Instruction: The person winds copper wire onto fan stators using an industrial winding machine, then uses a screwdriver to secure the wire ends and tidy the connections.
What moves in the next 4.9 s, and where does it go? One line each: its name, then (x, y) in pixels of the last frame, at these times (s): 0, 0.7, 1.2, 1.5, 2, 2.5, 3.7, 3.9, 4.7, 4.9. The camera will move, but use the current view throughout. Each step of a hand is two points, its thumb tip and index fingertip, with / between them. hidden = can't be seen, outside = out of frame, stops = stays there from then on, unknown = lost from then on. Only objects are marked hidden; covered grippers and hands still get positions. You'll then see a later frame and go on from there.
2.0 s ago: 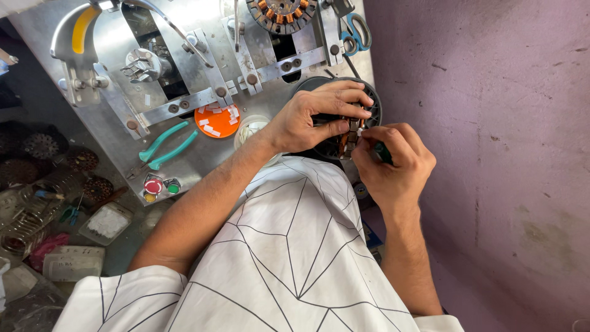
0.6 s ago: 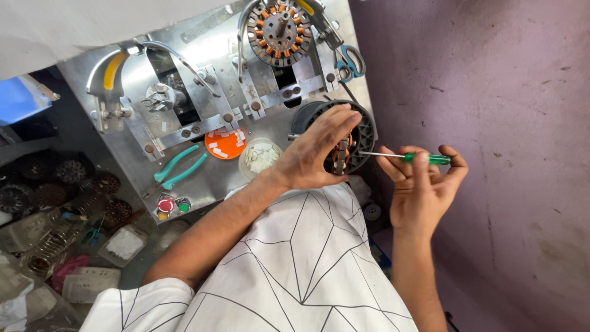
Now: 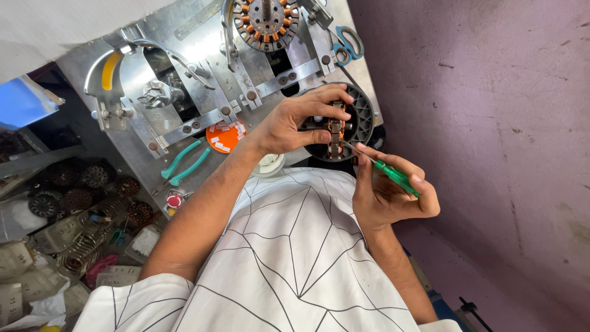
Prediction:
green-handled screwdriver: (383, 168) (389, 134) (340, 146) (402, 123) (398, 146) (387, 155) (333, 176) (350, 178) (365, 159) (361, 158)
copper-wound stator with shaft: (336, 131) (338, 132) (339, 119) (338, 117) (338, 117) (338, 117) (338, 117) (338, 117) (343, 131) (343, 129)
small white insulation wedge: hidden hidden hidden hidden hidden hidden (314, 164) (330, 172) (344, 135) (342, 134)
left hand: (331, 142)/(347, 119) (331, 136)/(344, 117) (310, 128)/(311, 107) (208, 134)/(204, 133) (223, 126)/(222, 122) (225, 130)/(221, 126) (305, 166)/(301, 159) (323, 170)/(323, 165) (331, 140)/(342, 117) (331, 141)/(342, 117)
right hand: (366, 154)/(406, 175) (370, 130)/(420, 122) (337, 134)/(356, 128) (371, 120)/(414, 108) (380, 137)/(432, 129) (392, 134)/(416, 113) (316, 166)/(320, 159) (338, 169)/(336, 165) (347, 137)/(350, 135) (346, 138)/(349, 136)

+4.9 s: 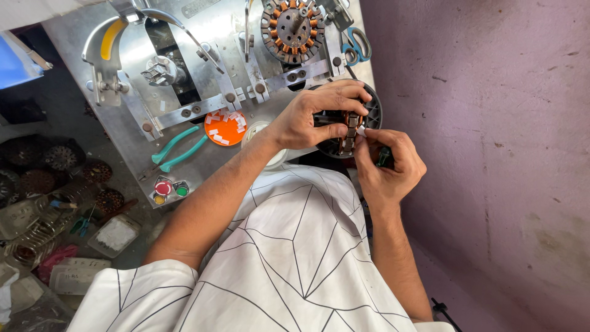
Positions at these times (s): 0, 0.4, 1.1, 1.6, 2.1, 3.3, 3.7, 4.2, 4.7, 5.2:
green-handled screwdriver: (383, 155) (376, 150) (388, 125) (383, 119) (348, 68) (340, 68) stops
copper-wound stator with shaft: (350, 127) (349, 130) (351, 133) (347, 130) (331, 113) stops
black hex key: (351, 72) (351, 72) (351, 72) (351, 72) (351, 72) (351, 72) (351, 72) (351, 72) (351, 72) (364, 67)
left hand: (349, 137)/(363, 114) (347, 131)/(363, 115) (342, 142)/(362, 110) (340, 137)/(358, 103) outside (322, 60)/(302, 22) (363, 101)/(357, 89) (346, 89)/(344, 89) (271, 95)/(266, 86) (304, 74)/(303, 69)
right hand: (364, 135)/(369, 133) (358, 139)/(362, 131) (359, 130)/(362, 123) (358, 130)/(367, 114) (346, 79)/(345, 56) (316, 21)/outside (396, 90)/(379, 88) (360, 32)/(352, 37) (369, 87)/(362, 83) (386, 81)/(382, 77)

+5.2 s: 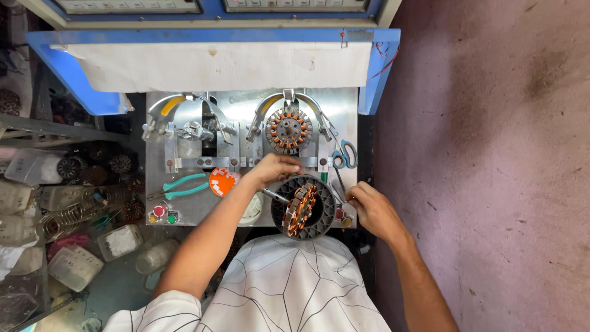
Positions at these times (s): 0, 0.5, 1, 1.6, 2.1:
black hex key: (340, 183) (304, 163) (311, 158) (313, 155) hidden
left hand: (296, 170)/(300, 165) (297, 147)/(297, 145) (294, 148)/(294, 141) (293, 146)/(294, 140) (276, 158)/(273, 156)
right hand: (351, 202)/(348, 197) (316, 170)/(316, 166) (319, 167)/(318, 161) (317, 157)/(314, 164) (321, 179)/(324, 178)

